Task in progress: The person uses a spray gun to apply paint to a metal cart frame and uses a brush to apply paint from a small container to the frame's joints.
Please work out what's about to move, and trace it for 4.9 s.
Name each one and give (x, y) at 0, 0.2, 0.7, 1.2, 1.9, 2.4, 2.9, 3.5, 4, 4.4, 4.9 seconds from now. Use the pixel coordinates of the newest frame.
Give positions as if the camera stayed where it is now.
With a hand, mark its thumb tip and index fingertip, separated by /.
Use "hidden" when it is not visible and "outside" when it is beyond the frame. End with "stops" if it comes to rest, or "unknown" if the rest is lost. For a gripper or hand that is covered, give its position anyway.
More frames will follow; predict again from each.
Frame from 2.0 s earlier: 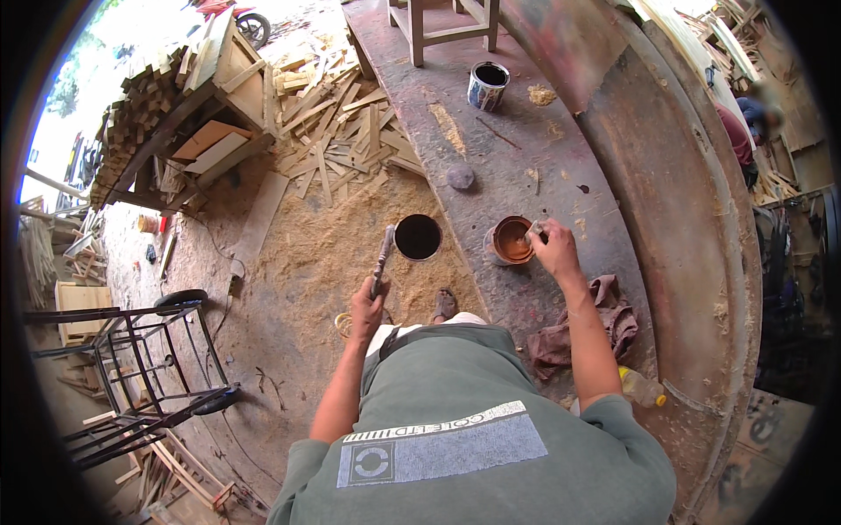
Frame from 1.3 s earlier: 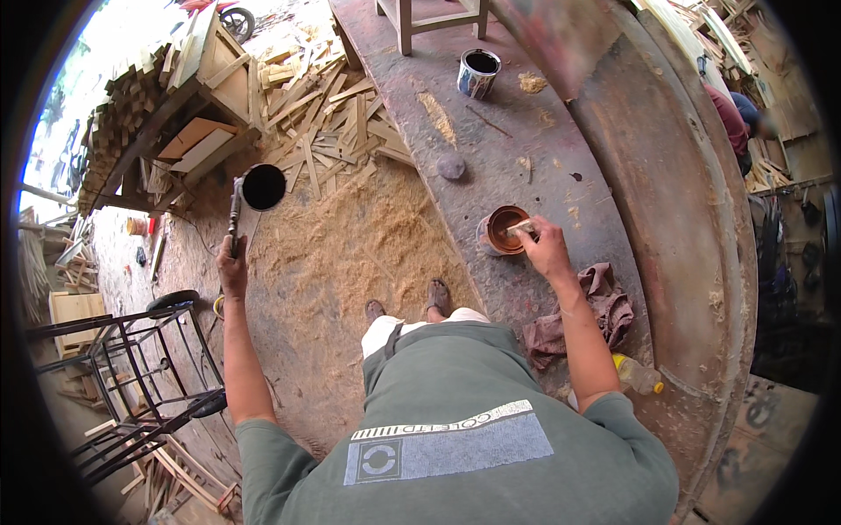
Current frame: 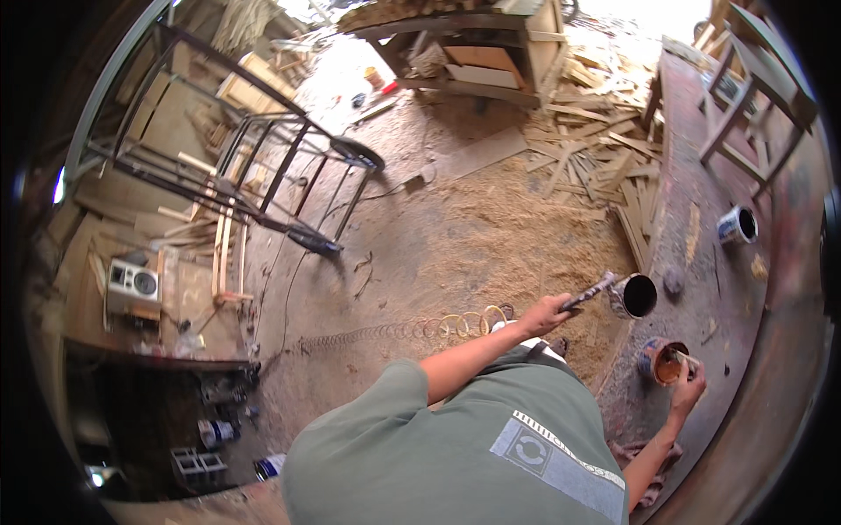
metal spray gun with paint cup: (610, 290) (610, 291) (610, 297) (610, 299) (601, 289) (592, 283) (578, 277) (530, 283) (450, 264) (388, 269) (337, 282)
round gray spray cup lid: (674, 280) (674, 280) (674, 280) (674, 280) (674, 280) (674, 280) (674, 280) (593, 263) (480, 244) (414, 247) (352, 259)
paint-stained wooden brush: (685, 357) (697, 363) (693, 352) (683, 363) (682, 363) (688, 377) (711, 369) hidden hidden hidden hidden
left hand: (578, 312)/(566, 310) (579, 315)/(566, 311) (581, 318)/(568, 314) (581, 321)/(567, 317) (568, 314)/(564, 311) (563, 309)/(554, 309) (551, 307)/(543, 307) (513, 315)/(505, 319) (450, 296)/(447, 296) (397, 297)/(397, 302) (355, 312)/(353, 320)
right hand: (687, 361)/(687, 360) (701, 364)/(706, 363) (694, 354)/(696, 353) (684, 364)/(686, 365) (682, 367)/(683, 364) (689, 378)/(688, 380) (696, 318)/(707, 315) (665, 255)/(685, 237) (472, 263)/(452, 230) (405, 263)/(381, 241) (347, 274)/(324, 259)

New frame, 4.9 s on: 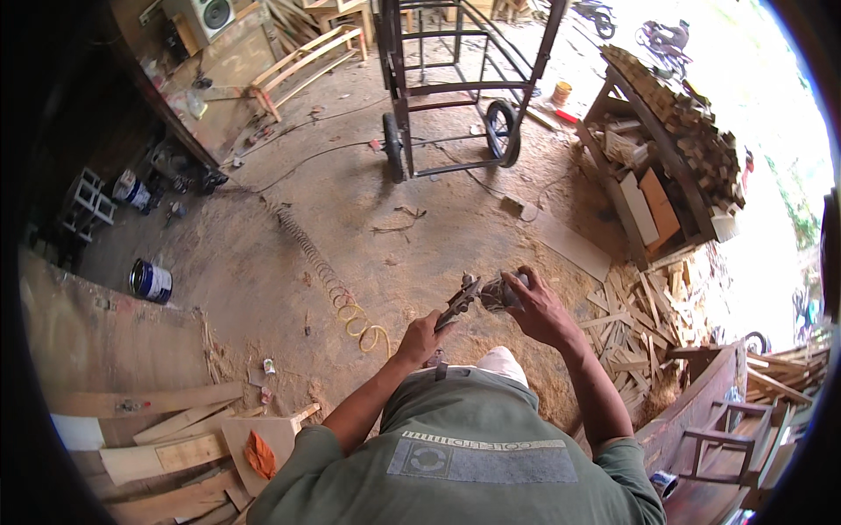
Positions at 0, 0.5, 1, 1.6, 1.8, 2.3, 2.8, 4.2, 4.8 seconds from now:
metal spray gun with paint cup: (477, 293) (453, 240) (448, 220) (401, 202) (374, 194) (373, 192) (378, 197) (453, 205) (488, 180)
round gray spray cup lid: (513, 290) (485, 227) (477, 207) (413, 197) (387, 186) (395, 182) (394, 190) (471, 208) (507, 184)
left hand: (454, 326)/(438, 325) (440, 275)/(426, 281) (446, 264)/(440, 248) (338, 314)/(321, 300) (323, 300)/(312, 291) (360, 220)/(364, 222) (349, 225)/(353, 230) (323, 298)/(315, 296) (328, 295)/(319, 291)
right hand: (510, 312)/(506, 274) (487, 234)/(498, 198) (427, 236)/(429, 238) (390, 208)/(395, 210) (366, 199)/(371, 200) (360, 199)/(365, 202) (366, 202)/(371, 204) (442, 205)/(444, 208) (478, 178)/(479, 181)

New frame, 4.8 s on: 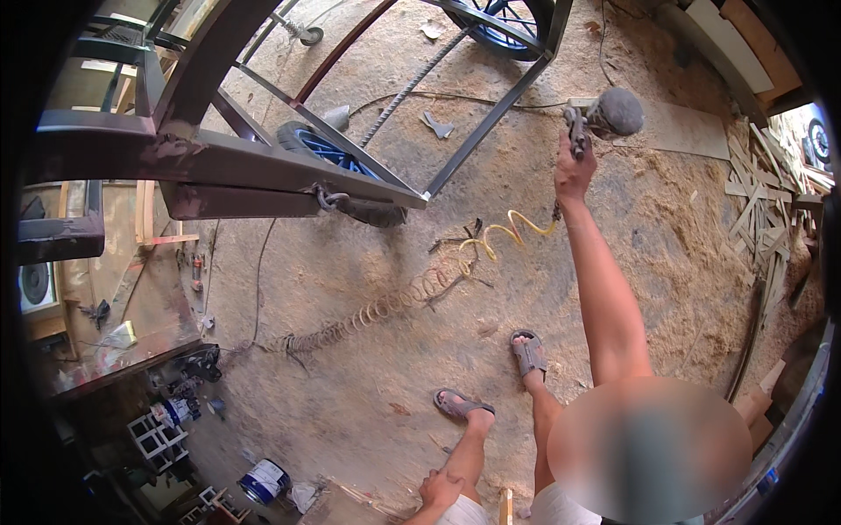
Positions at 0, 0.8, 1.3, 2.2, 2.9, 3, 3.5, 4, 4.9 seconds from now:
metal spray gun with paint cup: (589, 127) (557, 230) (575, 225) (262, 213) (230, 80) (218, 82) (255, 67) outside (249, 58)
round gray spray cup lid: (622, 112) (580, 216) (605, 215) (259, 190) (229, 65) (216, 73) (256, 50) outside (255, 36)
left hand: (464, 480)/(445, 471) (466, 478)/(450, 472) (463, 482)/(448, 474) (404, 462)/(379, 453) (282, 386)/(284, 379) (248, 351)/(243, 343) (195, 299)/(195, 285) (193, 248)/(188, 230) (189, 259)/(190, 239)
right hand: (565, 134)/(568, 137) (536, 245)/(540, 245) (551, 239)/(559, 236) (262, 237)/(267, 221) (226, 99)/(234, 93) (216, 96)/(222, 86) (249, 80)/(258, 75) (278, 1)/outside (247, 61)/(254, 54)

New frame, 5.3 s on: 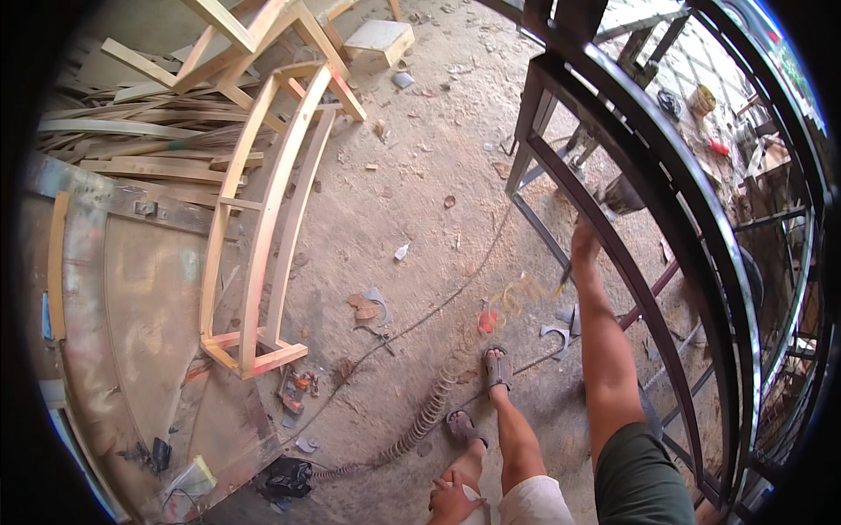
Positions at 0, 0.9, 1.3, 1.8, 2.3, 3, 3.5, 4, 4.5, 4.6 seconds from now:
metal spray gun with paint cup: (608, 201) (637, 514) outside outside hidden hidden hidden hidden hidden hidden
round gray spray cup lid: (632, 193) outside outside hidden hidden hidden hidden hidden hidden hidden
left hand: (481, 501)/(453, 469) (381, 508)/(366, 488) (417, 489)/(410, 482) outside outside unknown
right hand: (582, 203)/(588, 197) (630, 505)/(631, 502) outside outside unknown

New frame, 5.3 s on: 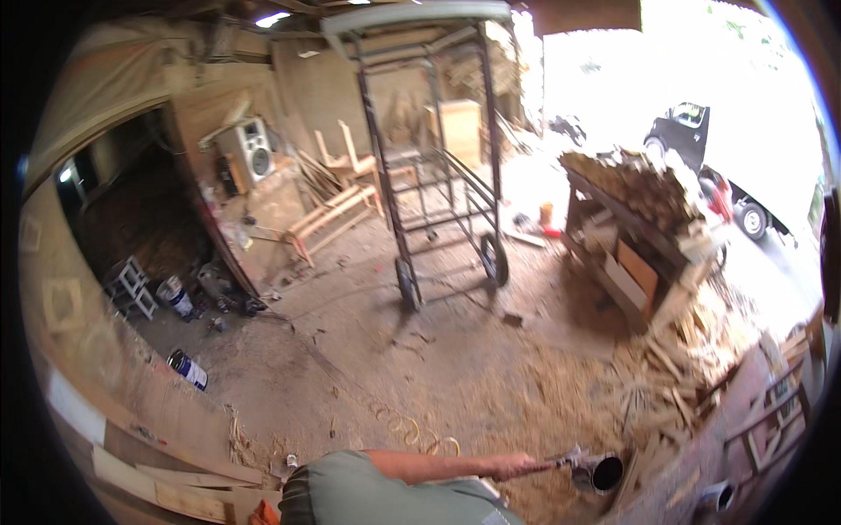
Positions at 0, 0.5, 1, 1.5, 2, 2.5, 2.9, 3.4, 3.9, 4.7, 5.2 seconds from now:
metal spray gun with paint cup: (580, 466) (568, 446) (565, 470) (569, 497) (560, 509) (567, 517) stops
left hand: (546, 466)/(518, 475) (531, 453)/(510, 461) (533, 474)/(513, 471) (542, 494)/(526, 494) (538, 506)/(519, 503) (548, 515)/(531, 509) (550, 520)/(535, 515) (549, 520)/(536, 516) stops

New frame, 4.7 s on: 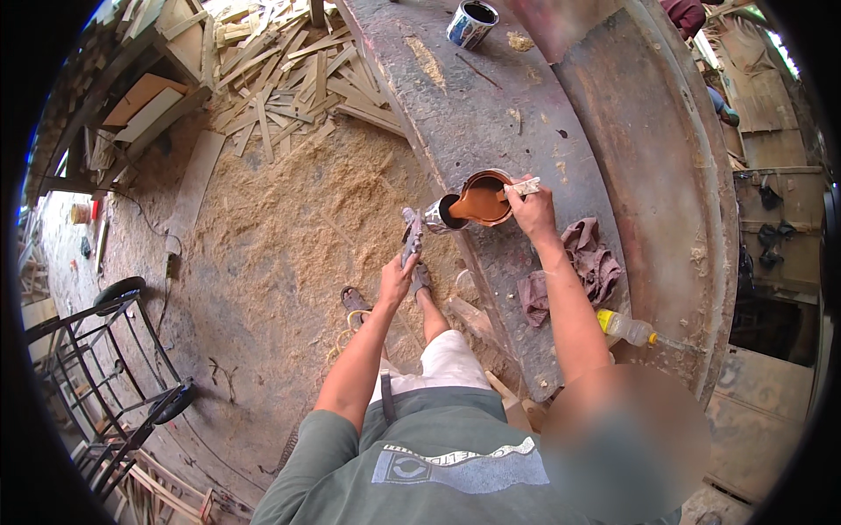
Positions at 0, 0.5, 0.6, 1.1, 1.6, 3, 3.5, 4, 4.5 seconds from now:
metal spray gun with paint cup: (422, 224) (421, 224) (422, 225) (423, 227) (420, 210) (314, 262) (262, 361) (196, 447) (195, 482)
round gray spray cup lid: hidden hidden hidden hidden hidden (516, 253) (223, 409) (168, 481) (171, 510)
small can of orange-brown paint: (486, 198) (482, 200) (482, 201) (485, 199) (490, 188) (490, 181) (490, 181) hidden hidden
paint-stained wooden brush: (520, 189) (515, 192) (514, 193) (523, 189) (541, 172) (544, 170) hidden hidden hidden
left hand: (417, 253)/(410, 265) (414, 254)/(407, 267) (414, 255)/(407, 267) (415, 255)/(407, 266) (407, 247)/(404, 263) (335, 316)/(350, 334) (301, 374)/(327, 375) (231, 454)/(258, 437) (223, 480)/(244, 463)
right hand: (509, 187)/(512, 187) (504, 190)/(510, 189) (502, 191)/(508, 190) (511, 189)/(515, 186) (527, 179)/(526, 179) (509, 262)/(510, 227) (272, 362)/(209, 354) (186, 445)/(153, 444) (176, 482)/(163, 489)

